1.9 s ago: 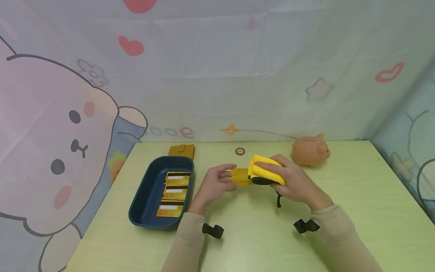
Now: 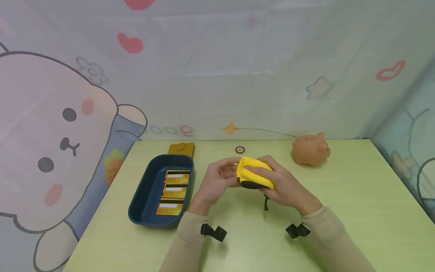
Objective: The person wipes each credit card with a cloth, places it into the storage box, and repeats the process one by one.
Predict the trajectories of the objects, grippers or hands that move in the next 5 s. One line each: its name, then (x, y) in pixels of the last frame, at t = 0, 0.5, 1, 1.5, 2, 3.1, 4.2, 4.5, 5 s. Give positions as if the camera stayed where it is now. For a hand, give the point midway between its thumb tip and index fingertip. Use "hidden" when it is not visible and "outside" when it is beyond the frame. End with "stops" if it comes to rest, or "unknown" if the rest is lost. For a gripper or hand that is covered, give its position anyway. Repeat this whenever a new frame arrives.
yellow and black handheld scanner: (255, 174) (258, 173) (266, 171) (268, 170) (272, 167) (272, 166) (258, 173) (255, 174) (262, 171)
left hand: (241, 167) (237, 163) (229, 159) (227, 159) (227, 163) (230, 169) (241, 168) (243, 168) (239, 163)
right hand: (249, 176) (252, 175) (261, 173) (263, 171) (267, 167) (267, 166) (253, 174) (249, 176) (257, 172)

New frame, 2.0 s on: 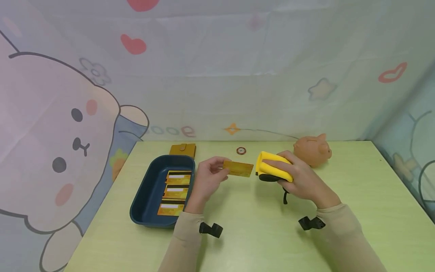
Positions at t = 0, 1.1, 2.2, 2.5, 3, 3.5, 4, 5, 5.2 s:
gold credit card: (238, 168) (243, 169) hidden hidden (242, 166) (243, 165) (221, 165) (168, 202) (170, 205)
yellow and black handheld scanner: (274, 168) (274, 167) (259, 174) (257, 175) (263, 172) (270, 170) (273, 168) (274, 167) (272, 171)
left hand: (228, 163) (232, 169) (243, 169) (245, 169) (240, 164) (232, 161) (212, 160) (164, 193) (165, 197)
right hand: (268, 168) (269, 167) (254, 175) (251, 176) (258, 173) (265, 172) stops

